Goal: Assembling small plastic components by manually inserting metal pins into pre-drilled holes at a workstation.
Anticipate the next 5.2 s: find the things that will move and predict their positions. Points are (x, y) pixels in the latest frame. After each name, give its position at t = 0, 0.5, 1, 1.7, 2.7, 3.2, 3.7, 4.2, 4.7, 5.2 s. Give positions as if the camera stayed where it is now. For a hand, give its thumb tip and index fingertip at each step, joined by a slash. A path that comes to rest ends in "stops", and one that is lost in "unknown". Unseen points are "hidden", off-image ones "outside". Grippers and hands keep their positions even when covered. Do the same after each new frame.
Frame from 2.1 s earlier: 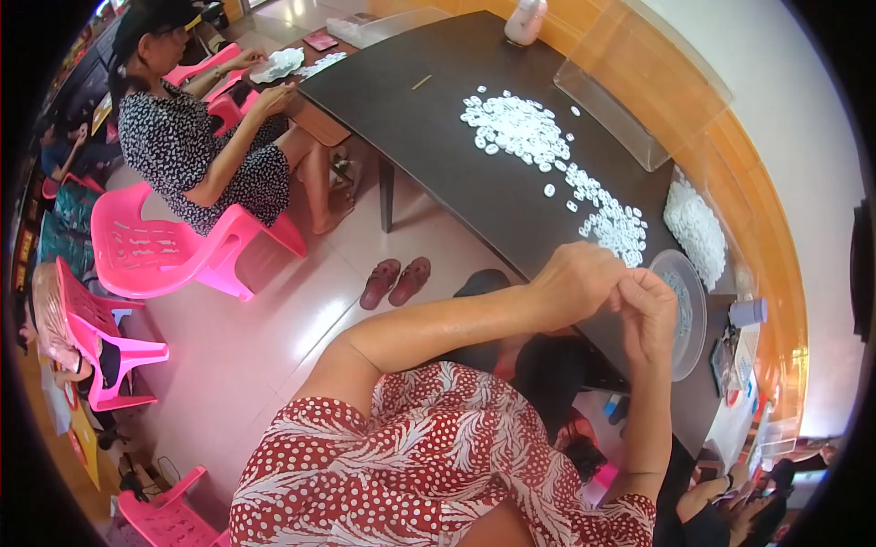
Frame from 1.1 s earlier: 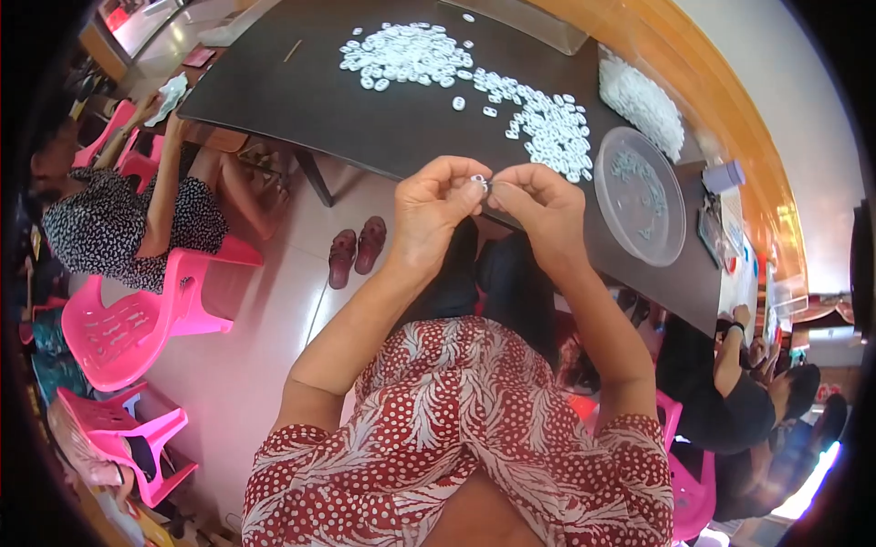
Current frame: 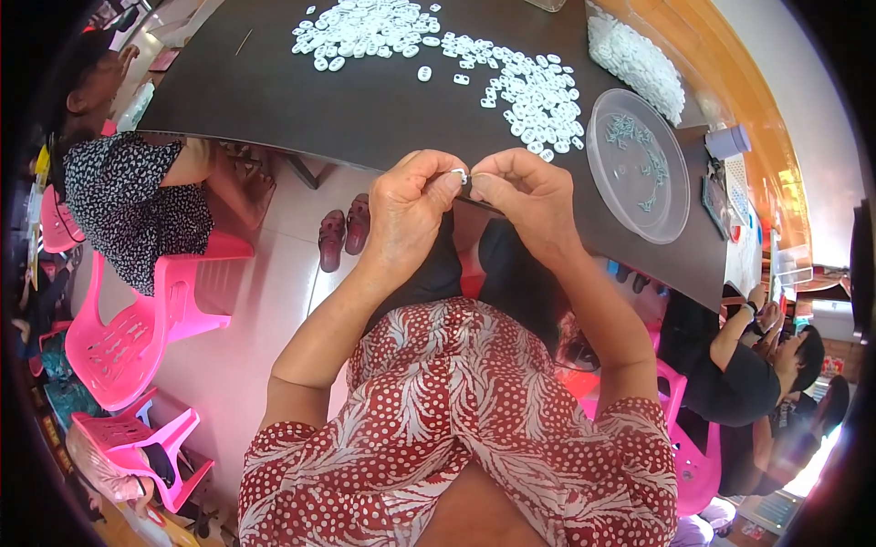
white two-hole plastic insert: (458, 175) (455, 172) (457, 177) (467, 161) (462, 151) (457, 148) (457, 148) (460, 148) (458, 134) (452, 135)
white oval plastic shell: (424, 72) (424, 72) (424, 72) (424, 72) (424, 72) (424, 72) (424, 72) (438, 86) (478, 113) (461, 119)
small metal pin: (469, 175) hidden hidden (473, 160) (472, 148) (466, 146) (465, 146) (468, 143) (466, 127) (456, 128)
left hand: (456, 177)/(459, 172) (452, 177)/(449, 173) (454, 182)/(456, 179) (468, 162)/(471, 160) (456, 145)/(463, 144) (448, 141)/(457, 140) (448, 141)/(456, 141) (451, 141)/(461, 139) (451, 131)/(457, 123) (444, 129)/(449, 123)
right hand: (479, 183)/(476, 175) (471, 178)/(469, 176) (470, 182)/(475, 185) (483, 166)/(487, 171) (625, 181)/(624, 172) (509, 106)/(507, 100) (447, 75)/(437, 65) (447, 87)/(448, 77) (490, 109)/(481, 102) (473, 116)/(469, 110)

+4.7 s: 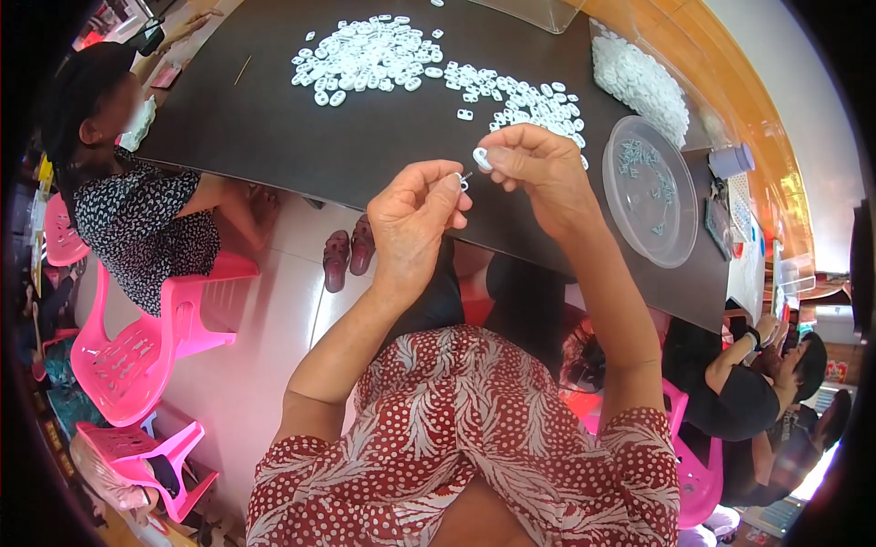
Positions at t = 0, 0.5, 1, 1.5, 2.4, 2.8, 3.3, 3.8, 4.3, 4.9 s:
white two-hole plastic insert: (461, 182) (455, 183) (449, 182) (445, 180) (468, 176) (474, 172) (494, 173) (510, 175) stops
white oval plastic shell: (482, 159) (464, 166) (454, 168) (456, 166) (466, 166) (476, 161) (495, 163) (513, 164) stops
left hand: (455, 179)/(461, 169) (448, 177)/(453, 169) (442, 177)/(446, 171) (443, 180)/(442, 156) (462, 175)/(464, 151) (466, 167)/(468, 151) (482, 169)/(485, 154) (497, 166)/(501, 153) (497, 164)/(499, 149) (491, 163)/(494, 154)
right hand: (495, 154)/(485, 145) (477, 162)/(473, 154) (467, 166)/(462, 156) (468, 169)/(463, 157) (480, 167)/(472, 160) (479, 187)/(480, 156) (498, 182)/(503, 154) (508, 187)/(519, 156) (507, 180)/(522, 150) (500, 184)/(516, 153)

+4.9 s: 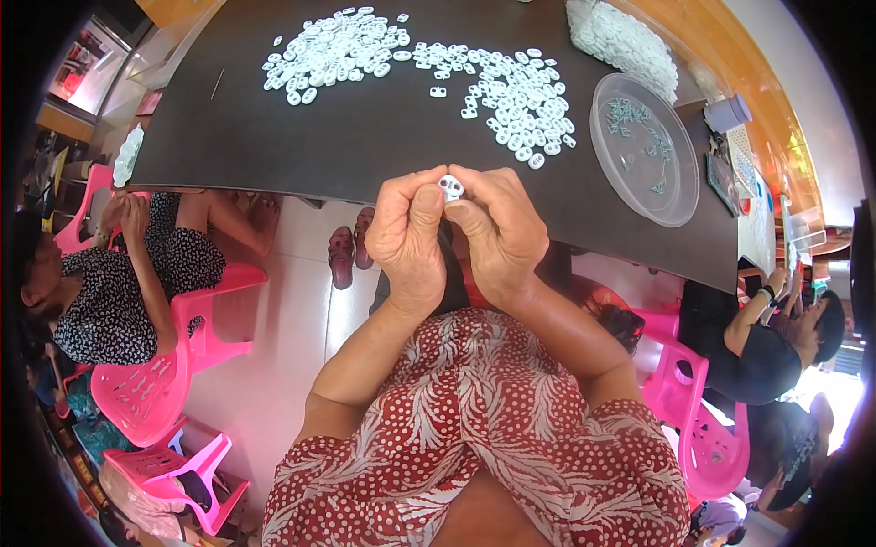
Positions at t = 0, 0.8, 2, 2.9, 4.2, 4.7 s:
white two-hole plastic insert: (452, 193) (450, 194) (441, 204) (432, 208) (611, 110) (699, 11)
white oval plastic shell: (450, 185) (453, 189) (439, 195) (430, 201) (611, 107) (698, 8)
white two-hole plastic insert: (438, 92) (438, 92) (438, 92) (438, 92) (438, 92) (455, 68)
left hand: (432, 189)/(437, 174) (452, 205)/(443, 174) (425, 199)/(426, 174) (412, 209)/(420, 187) (431, 142)/(436, 130) (450, 91)/(448, 87)
right hand: (448, 205)/(460, 171) (468, 200)/(462, 179) (441, 216)/(446, 180) (426, 217)/(439, 188) (619, 116)/(623, 104) (700, 4)/outside

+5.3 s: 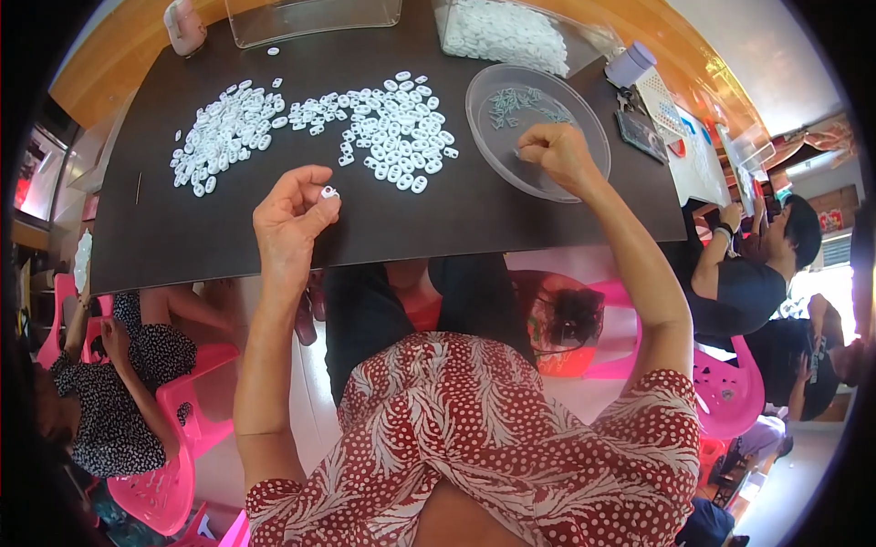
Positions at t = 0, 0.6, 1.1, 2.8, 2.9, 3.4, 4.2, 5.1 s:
white two-hole plastic insert: (328, 193) hidden hidden (382, 202) (382, 204) (369, 219) (368, 229) (359, 227)
small metal pin: hidden hidden hidden (394, 199) (392, 200) (377, 218) (373, 223) hidden
right hand: (528, 149)/(525, 145) (529, 147)/(531, 147) (524, 143)/(520, 124) (405, 200)/(401, 178) (404, 201)/(399, 180) (392, 217)/(382, 197) (384, 226)/(376, 204) (369, 224)/(364, 212)

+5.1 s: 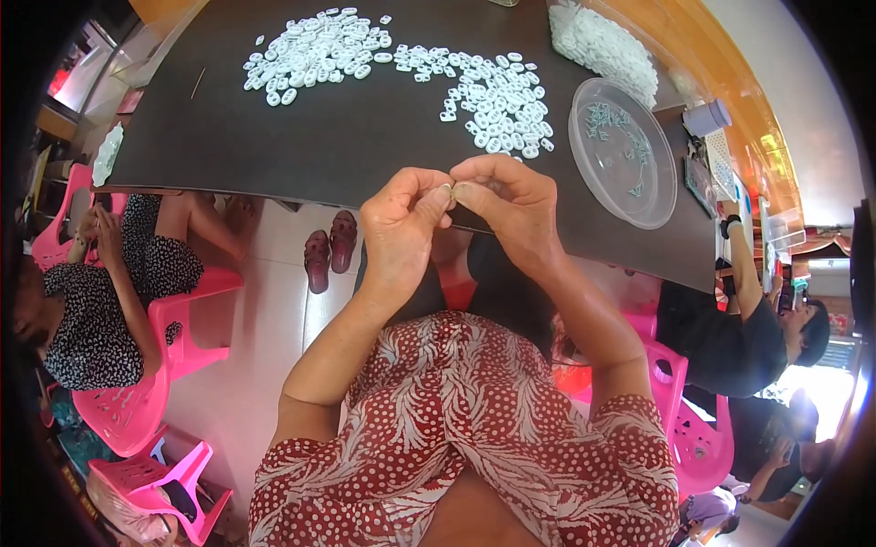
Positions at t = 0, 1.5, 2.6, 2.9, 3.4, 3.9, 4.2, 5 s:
white two-hole plastic insert: (448, 189) (432, 175) (433, 182) (438, 183) (443, 183) (450, 189) (450, 192) (448, 200)
white oval plastic shell: hidden (458, 139) (452, 169) (442, 174) (443, 173) (450, 179) (449, 181) (447, 193)
left hand: (447, 187)/(451, 184) (427, 174)/(432, 165) (435, 184)/(432, 161) (437, 183)/(434, 158) (432, 176)/(434, 158) (434, 183)/(439, 161) (433, 184)/(436, 160) (433, 202)/(436, 179)
right hand: (463, 189)/(459, 175) (467, 147)/(463, 137) (464, 170)/(457, 157) (455, 174)/(447, 166) (449, 201)/(449, 167) (452, 202)/(457, 169) (450, 204)/(459, 172) (444, 208)/(459, 180)

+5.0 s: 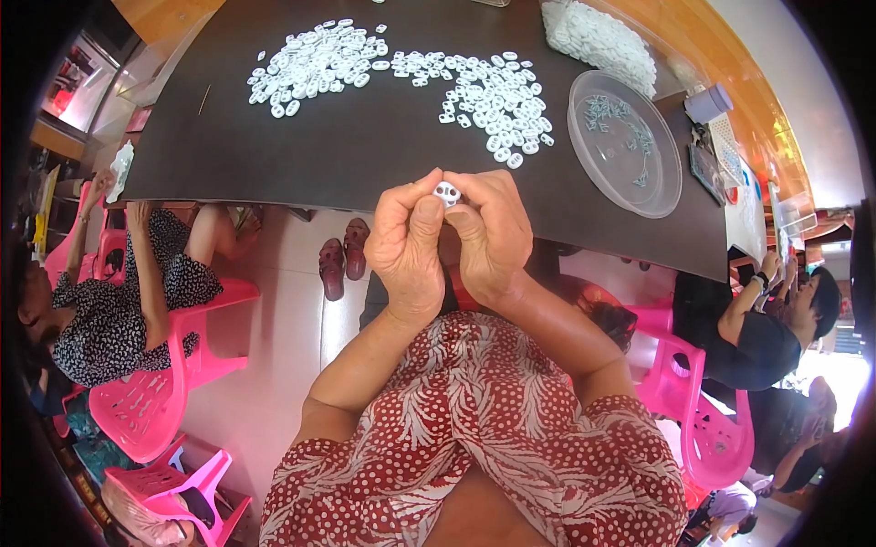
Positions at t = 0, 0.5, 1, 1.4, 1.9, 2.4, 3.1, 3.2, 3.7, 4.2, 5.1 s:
white two-hole plastic insert: (448, 198) (450, 202) (519, 135) (654, 5) hidden hidden hidden hidden hidden hidden hidden
white oval plastic shell: (446, 191) (450, 198) (520, 132) (654, 2) hidden hidden hidden hidden hidden hidden hidden
white two-hole plastic insert: hidden hidden hidden hidden hidden (445, 120) (435, 129) (435, 132) (446, 155) (458, 173) (444, 181)
small metal pin: hidden hidden hidden hidden hidden hidden hidden hidden hidden (479, 163) (452, 184)
left hand: (432, 200)/(435, 179) (435, 201)/(436, 184) (453, 166)/(461, 146) (423, 127)/(428, 111) (439, 127)/(452, 125) (434, 124)/(436, 121) (433, 132)/(431, 123) (431, 136)/(433, 122) (450, 159)/(447, 151) (453, 171)/(455, 160) (450, 187)/(450, 172)
right hand: (445, 207)/(457, 178) (443, 206)/(457, 183) (529, 147)/(530, 137) (663, 0)/outside (570, 111)/(567, 103) (558, 174)/(558, 166) (598, 149)/(600, 149) (596, 149)/(599, 150) (614, 146)/(617, 144) (491, 170)/(487, 158) (460, 190)/(459, 177)

